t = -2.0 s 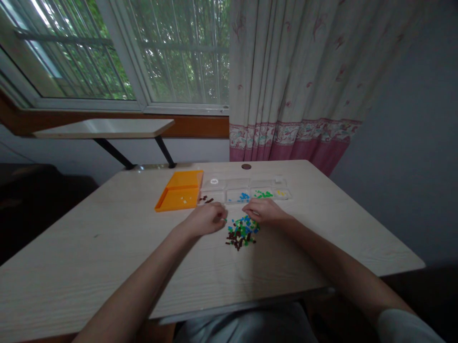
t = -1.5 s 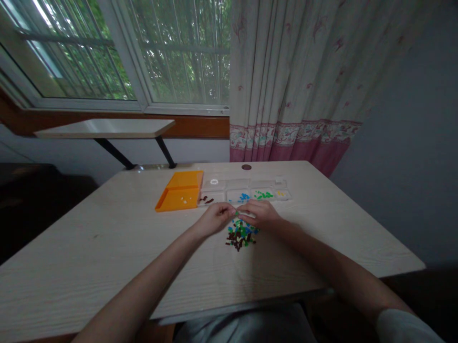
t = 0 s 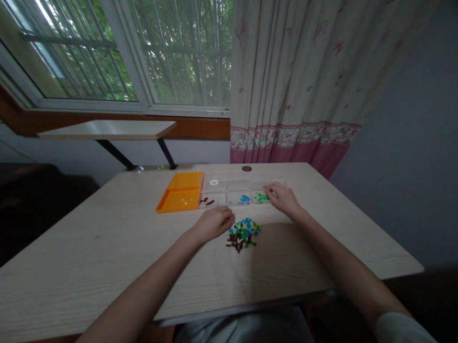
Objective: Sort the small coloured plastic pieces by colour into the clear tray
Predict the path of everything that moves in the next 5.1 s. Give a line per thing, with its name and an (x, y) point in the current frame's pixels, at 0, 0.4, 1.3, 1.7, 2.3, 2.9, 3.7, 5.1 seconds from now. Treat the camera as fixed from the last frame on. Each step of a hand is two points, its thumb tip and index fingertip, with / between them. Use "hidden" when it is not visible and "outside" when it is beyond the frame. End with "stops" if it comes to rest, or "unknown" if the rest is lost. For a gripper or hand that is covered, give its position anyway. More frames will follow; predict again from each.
small blue plastic piece: hidden (238, 214) (252, 199) hidden hidden hidden hidden hidden
small brown plastic piece: hidden hidden hidden hidden hidden (236, 217) (230, 203) hidden
left hand: (232, 221)/(234, 223) (236, 216)/(235, 217) (234, 225)/(234, 228) (234, 224)/(235, 227) (232, 223)/(234, 225) (235, 218)/(235, 219) (227, 207)/(228, 206) (220, 208)/(223, 207)
right hand: (267, 192)/(264, 189) (241, 217)/(238, 215) (255, 200)/(252, 199) (253, 196)/(250, 194) (246, 210)/(244, 210) (240, 221)/(238, 217) (250, 217)/(248, 218) (251, 217)/(247, 217)

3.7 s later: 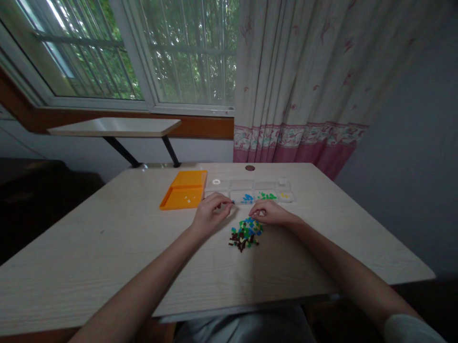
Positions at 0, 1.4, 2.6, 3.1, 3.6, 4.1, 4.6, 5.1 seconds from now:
small blue plastic piece: hidden hidden (240, 211) (249, 203) (254, 195) hidden hidden hidden
left hand: (230, 206)/(231, 205) (223, 206)/(225, 206) (237, 215)/(239, 216) (234, 224)/(233, 225) (229, 228)/(231, 230) (228, 227)/(236, 229) (230, 227)/(234, 228) (235, 220)/(237, 219)
right hand: (253, 217)/(250, 217) (254, 217)/(250, 217) (242, 214)/(242, 213) (250, 206)/(248, 206) (257, 196)/(254, 195) (258, 198)/(255, 197) (246, 216)/(243, 217) (243, 218)/(241, 217)

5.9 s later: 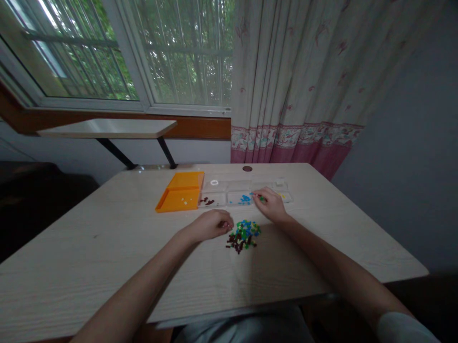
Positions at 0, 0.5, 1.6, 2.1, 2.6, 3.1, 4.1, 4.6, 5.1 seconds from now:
small green plastic piece: hidden hidden (252, 199) (262, 195) hidden hidden hidden hidden hidden
small white plastic piece: hidden hidden hidden hidden hidden hidden (238, 216) (227, 201) (216, 199)
left hand: (227, 228)/(232, 230) (228, 225)/(231, 229) (233, 222)/(238, 223) (231, 221)/(231, 224) (229, 221)/(232, 223) (231, 221)/(232, 223) (241, 218)/(239, 220) (226, 203)/(227, 203) (212, 198)/(212, 200)
right hand: (255, 197)/(251, 195) (251, 204)/(248, 203) (255, 202)/(251, 201) (263, 195)/(261, 194) (255, 203)/(251, 203) (244, 216)/(242, 217) (242, 218)/(241, 217) (255, 222)/(251, 221) (256, 222)/(251, 222)

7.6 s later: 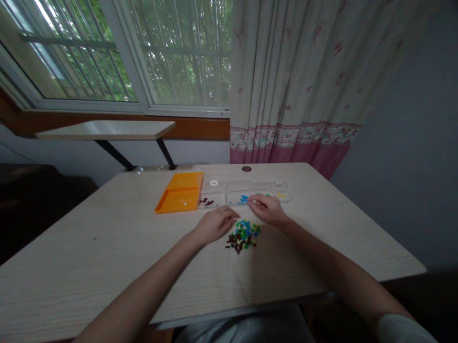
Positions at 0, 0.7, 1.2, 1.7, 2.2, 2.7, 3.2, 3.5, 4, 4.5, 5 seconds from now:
small yellow plastic piece: hidden hidden hidden (238, 214) (247, 201) (251, 195) (263, 190) (282, 194) hidden hidden hidden
right hand: (249, 205)/(247, 203) (252, 197)/(251, 196) (246, 209)/(243, 208) (239, 217)/(237, 217) (248, 203)/(245, 203) (254, 197)/(252, 196) (267, 193)/(264, 193) (286, 194)/(284, 195) (273, 194)/(271, 195) (244, 218)/(241, 218) (244, 214)/(241, 212)

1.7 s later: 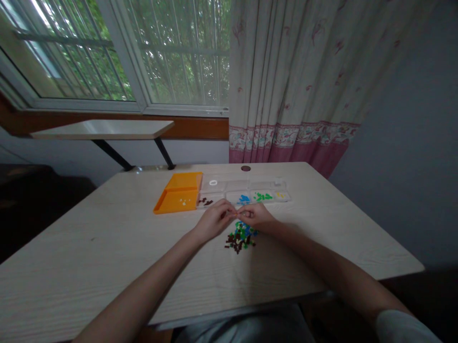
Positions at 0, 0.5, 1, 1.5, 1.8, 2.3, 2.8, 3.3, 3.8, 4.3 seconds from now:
small yellow plastic piece: (237, 213) (246, 201) (251, 194) (262, 190) (281, 194) hidden hidden hidden hidden hidden
small blue plastic piece: hidden hidden hidden hidden hidden hidden hidden (240, 211) (252, 196) hidden
left hand: (236, 215)/(236, 216) (234, 215)/(240, 213) (229, 219)/(240, 220) (227, 219)/(238, 219) (229, 219)/(234, 219) (228, 219)/(230, 219) (232, 220)/(232, 221) (236, 214)/(239, 213) (240, 218)/(245, 217) (240, 219)/(243, 220)
right hand: (238, 217)/(237, 217) (247, 203)/(245, 202) (253, 196)/(251, 196) (266, 192)/(263, 193) (285, 193)/(283, 195) (272, 193)/(270, 195) (243, 218)/(240, 218) (243, 214)/(241, 212) (253, 197)/(251, 195) (253, 195)/(252, 194)

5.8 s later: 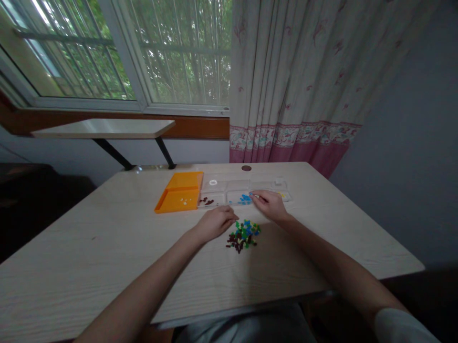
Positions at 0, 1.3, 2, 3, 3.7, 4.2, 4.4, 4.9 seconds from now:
small blue plastic piece: hidden (239, 214) (250, 199) hidden hidden hidden hidden hidden
small green plastic piece: hidden hidden hidden (239, 213) (246, 204) (256, 195) hidden hidden
right hand: (252, 197)/(250, 195) (241, 218)/(240, 216) (254, 200)/(250, 199) (244, 215)/(241, 212) (248, 207)/(246, 204) (258, 196)/(256, 193) (264, 192)/(262, 189) (251, 204)/(248, 203)

